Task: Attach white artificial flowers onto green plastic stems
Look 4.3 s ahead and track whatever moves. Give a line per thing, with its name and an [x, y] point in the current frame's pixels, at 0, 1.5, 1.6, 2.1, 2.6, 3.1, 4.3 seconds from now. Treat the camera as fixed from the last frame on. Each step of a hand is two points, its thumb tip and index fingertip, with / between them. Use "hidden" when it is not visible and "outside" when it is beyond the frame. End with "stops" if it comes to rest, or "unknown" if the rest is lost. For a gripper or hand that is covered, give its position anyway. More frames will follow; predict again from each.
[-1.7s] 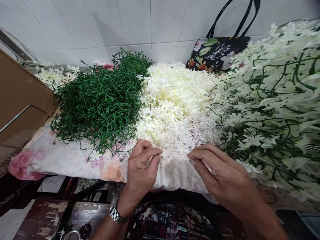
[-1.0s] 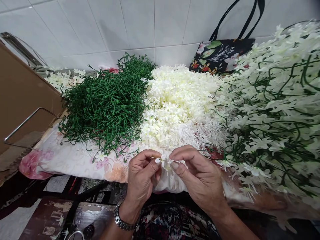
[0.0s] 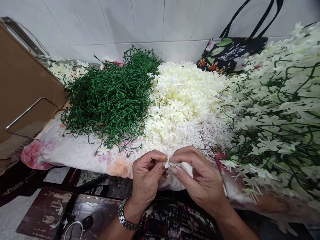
white artificial flower: [167, 164] [180, 155] [181, 155] [182, 157] [181, 157] [191, 177] [181, 182]
thin white plastic stamen: [174, 164] [184, 156] [185, 156] [186, 158] [185, 158] [197, 174] [185, 181]
green forked plastic stem: hidden hidden hidden [143, 150] [143, 165] [174, 175] [173, 181]
left hand: [169, 161]/[167, 162] [134, 141]/[142, 142] [131, 142]/[141, 142] [138, 172]/[147, 167] [134, 164]/[134, 151] [162, 178]/[170, 178] [171, 178]/[176, 184]
right hand: [173, 167]/[171, 160] [183, 156]/[179, 155] [183, 156]/[180, 155] [184, 157]/[181, 157] [184, 159]/[181, 159] [193, 173]/[190, 177] [184, 180]/[180, 183]

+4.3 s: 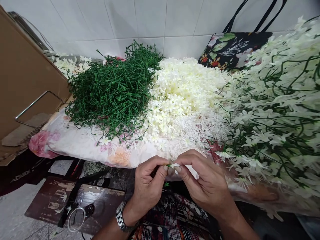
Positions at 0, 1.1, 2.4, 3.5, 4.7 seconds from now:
white artificial flower: [175, 167] [170, 160] [171, 158] [169, 159] [171, 161]
thin white plastic stamen: [179, 167] [172, 159] [173, 159] [171, 160] [174, 162]
green forked plastic stem: [169, 167] [167, 161] [168, 161] [166, 160] [169, 163]
right hand: [178, 165]/[175, 168] [173, 158]/[170, 163] [174, 159]/[172, 162] [171, 162]/[168, 161] [176, 161]/[172, 163]

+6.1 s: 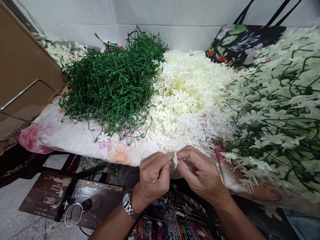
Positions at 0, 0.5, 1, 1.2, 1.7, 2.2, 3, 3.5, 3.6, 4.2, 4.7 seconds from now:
white artificial flower: [175, 159] [170, 156] [175, 167] [164, 193] [139, 170] [167, 181] [148, 160] [140, 162] [141, 164] [150, 181] [140, 161]
thin white plastic stamen: [180, 159] [176, 156] [171, 184] [169, 196] [140, 171] [172, 182] [148, 161] [140, 163] [141, 165] [150, 182] [140, 161]
green forked plastic stem: [171, 161] [169, 164] [166, 169] [161, 166] [151, 160] [171, 168] [156, 155] [153, 158] [154, 160] [159, 168] [154, 160]
white artificial flower: hidden hidden hidden hidden hidden hidden [171, 155] [171, 166] [172, 166] [172, 164] [170, 166]
thin white plastic stamen: hidden hidden hidden hidden hidden hidden [186, 149] [178, 166] [179, 166] [176, 166] [176, 168]
left hand: [167, 160]/[175, 163] [162, 155]/[169, 156] [168, 173]/[172, 169] [172, 189]/[182, 190] [159, 158]/[163, 160] [167, 169]/[177, 168] [171, 157]/[170, 157] [170, 164]/[164, 163] [169, 163]/[167, 162] [170, 164]/[172, 164] [171, 165]/[167, 165]
right hand: [180, 158]/[178, 163] [181, 163]/[178, 161] [182, 178]/[174, 180] [180, 194]/[168, 188] [183, 149]/[174, 153] [179, 150]/[174, 156] [193, 150]/[186, 152] [180, 166]/[171, 159] [179, 167]/[168, 157] [180, 166]/[174, 160] [176, 169]/[171, 160]

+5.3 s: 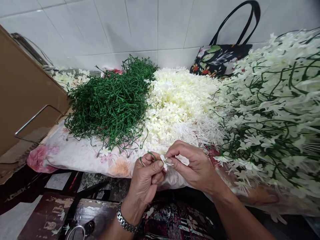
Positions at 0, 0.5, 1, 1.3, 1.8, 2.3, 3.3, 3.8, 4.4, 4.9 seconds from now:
white artificial flower: hidden hidden hidden [140, 159] [148, 170] [160, 184] [168, 184] [169, 182] [163, 186] [166, 186]
thin white plastic stamen: hidden hidden hidden hidden [149, 172] [165, 185] [172, 188] [174, 185] [168, 191] [171, 191]
green forked plastic stem: [146, 157] [145, 155] [146, 158] [147, 159] [159, 163] [166, 170] [161, 179] [162, 178] [157, 180] [160, 181]
white artificial flower: [164, 162] [164, 159] [166, 162] [166, 163] [175, 163] [172, 169] [169, 163] [170, 164] stops
thin white plastic stamen: [170, 164] [171, 158] [170, 160] [171, 161] [180, 162] [175, 169] [172, 164] [173, 165] [173, 169] [172, 168]
left hand: [168, 161]/[160, 164] [167, 158]/[158, 160] [167, 159]/[164, 161] [167, 160]/[163, 165] [162, 163]/[168, 165] [166, 172]/[174, 177] [166, 166]/[160, 179] [166, 166]/[163, 178] [170, 172]/[161, 183] [170, 168]/[166, 182]
right hand: [169, 156]/[166, 160] [172, 160]/[167, 159] [172, 158]/[169, 163] [171, 161]/[169, 164] [179, 160]/[178, 166] [178, 165]/[175, 172] [174, 162]/[172, 167] [174, 163]/[172, 169] [177, 168]/[173, 172] [176, 166]/[172, 171]

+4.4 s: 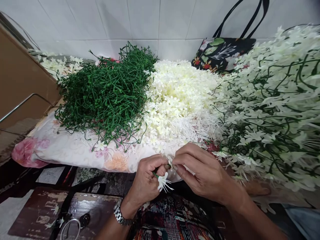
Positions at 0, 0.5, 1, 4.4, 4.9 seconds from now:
left hand: [169, 167]/[160, 179] [170, 163]/[165, 177] [167, 163]/[167, 175] [156, 146]/[160, 152] [152, 153]/[153, 161]
right hand: [177, 163]/[173, 168] [176, 161]/[171, 167] [175, 161]/[171, 166] [218, 157]/[212, 168] [193, 154]/[193, 161]

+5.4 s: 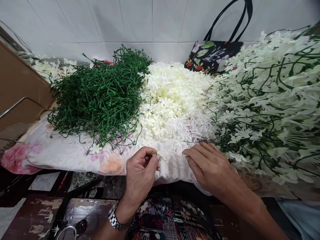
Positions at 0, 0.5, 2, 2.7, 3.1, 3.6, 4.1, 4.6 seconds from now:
white artificial flower: [158, 157] [160, 156] [166, 162] [165, 160] [168, 156] [171, 160] [165, 176] [181, 171]
thin white plastic stamen: [184, 155] [180, 153] [172, 162] [168, 159] [171, 155] [174, 158] [179, 163] [185, 169]
green forked plastic stem: hidden hidden hidden hidden [139, 140] [142, 154] [151, 157] [153, 155]
left hand: [159, 155]/[158, 157] [159, 153]/[157, 157] [160, 164]/[165, 161] [153, 157]/[159, 160] [126, 144]/[134, 149] [132, 160]/[142, 155] [147, 155]/[147, 143] [151, 154]/[155, 156]
right hand: [191, 155]/[185, 159] [188, 154]/[184, 160] [175, 161]/[171, 166] [170, 160]/[167, 162] [174, 156]/[171, 158] [173, 160]/[170, 162] [172, 173]/[163, 178] [180, 171]/[176, 176]

